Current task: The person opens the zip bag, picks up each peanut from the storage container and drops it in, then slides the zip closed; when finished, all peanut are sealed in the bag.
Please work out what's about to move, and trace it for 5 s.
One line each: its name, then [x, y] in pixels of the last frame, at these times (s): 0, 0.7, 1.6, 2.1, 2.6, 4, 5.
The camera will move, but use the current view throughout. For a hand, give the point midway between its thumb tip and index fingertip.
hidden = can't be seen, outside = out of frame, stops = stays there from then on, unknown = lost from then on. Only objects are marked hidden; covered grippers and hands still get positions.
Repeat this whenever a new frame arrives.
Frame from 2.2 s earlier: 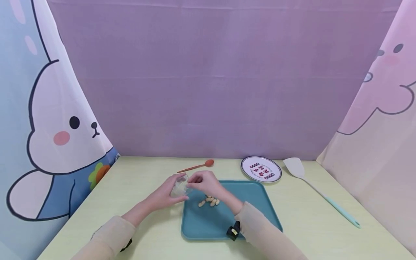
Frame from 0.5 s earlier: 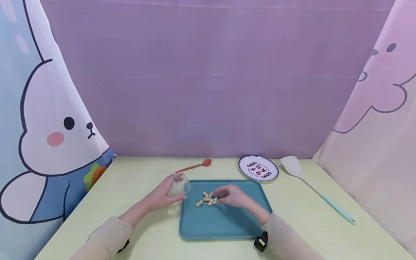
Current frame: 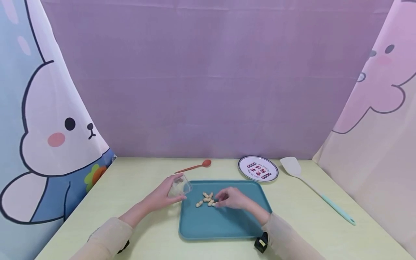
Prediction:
peanut in shell: [214, 204] [215, 203] [203, 184] [187, 184] hidden hidden hidden
right hand: [214, 204] [216, 205] [203, 186] [186, 186] [182, 186] [207, 190] [211, 197]

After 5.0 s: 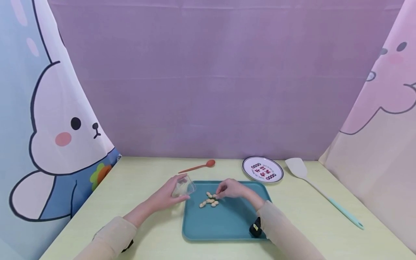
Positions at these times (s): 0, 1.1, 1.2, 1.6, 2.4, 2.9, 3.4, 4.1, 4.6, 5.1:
peanut in shell: [214, 196] [194, 181] [190, 181] hidden hidden hidden hidden hidden hidden hidden
peanut in shell: [209, 195] [209, 195] [209, 195] [209, 195] [209, 195] [209, 195] [209, 194] [209, 193] [211, 186] [207, 177]
right hand: [215, 198] [193, 182] [190, 183] [187, 183] [201, 182] [206, 188] [207, 195] [209, 195] [211, 187] [206, 178]

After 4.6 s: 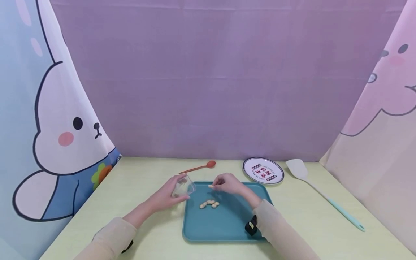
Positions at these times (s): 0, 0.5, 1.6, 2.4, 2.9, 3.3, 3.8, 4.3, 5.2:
peanut in shell: [211, 186] [207, 177] [187, 183] hidden hidden hidden hidden hidden hidden
peanut in shell: [215, 205] [215, 205] [215, 205] [215, 205] [215, 205] [215, 205] [215, 205] [216, 203] [213, 185]
right hand: [211, 187] [207, 179] [186, 185] [198, 185] [208, 190] [212, 199] [215, 207] [216, 205] [212, 186]

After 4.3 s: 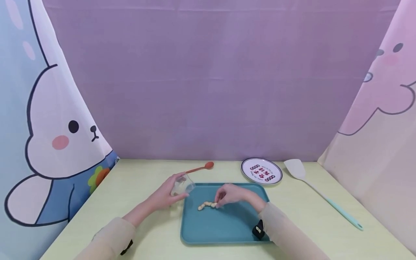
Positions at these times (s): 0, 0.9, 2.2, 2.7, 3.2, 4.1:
peanut in shell: [214, 204] [211, 187] hidden hidden hidden hidden
right hand: [215, 206] [210, 188] [188, 185] [195, 184] [204, 192] [208, 205]

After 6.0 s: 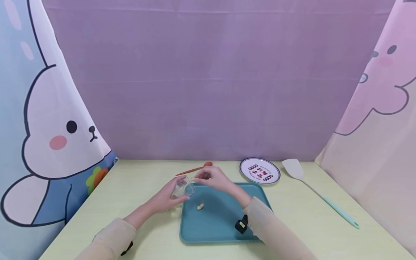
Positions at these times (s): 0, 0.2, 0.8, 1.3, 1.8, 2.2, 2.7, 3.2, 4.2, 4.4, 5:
peanut in shell: [200, 207] [200, 207] [200, 207] [200, 207] [200, 207] [199, 207] [200, 206] [203, 197] [186, 185] hidden hidden
right hand: [193, 180] [189, 183] [186, 186] [192, 186] [198, 197] [199, 204] [200, 206] [202, 198] [185, 187] [184, 186] [187, 188]

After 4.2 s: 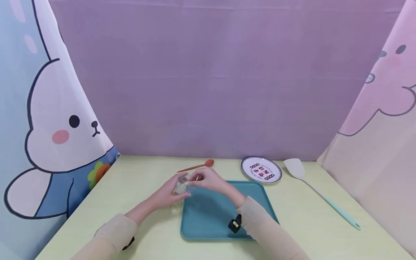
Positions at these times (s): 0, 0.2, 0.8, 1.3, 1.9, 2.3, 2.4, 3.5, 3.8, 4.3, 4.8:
clear zip bag: [181, 186] [181, 186] [181, 186] [182, 186] [179, 191] [184, 185] [186, 183] [211, 184] [211, 185] [213, 185] [214, 186]
left hand: [187, 183] [187, 183] [187, 183] [187, 182] [178, 171] [177, 167] [177, 166] [201, 170] [203, 171] stops
right hand: [186, 184] [186, 183] [189, 185] [192, 191] [187, 186] [194, 171] [196, 168] [214, 167] [209, 169] [210, 173] [211, 173]

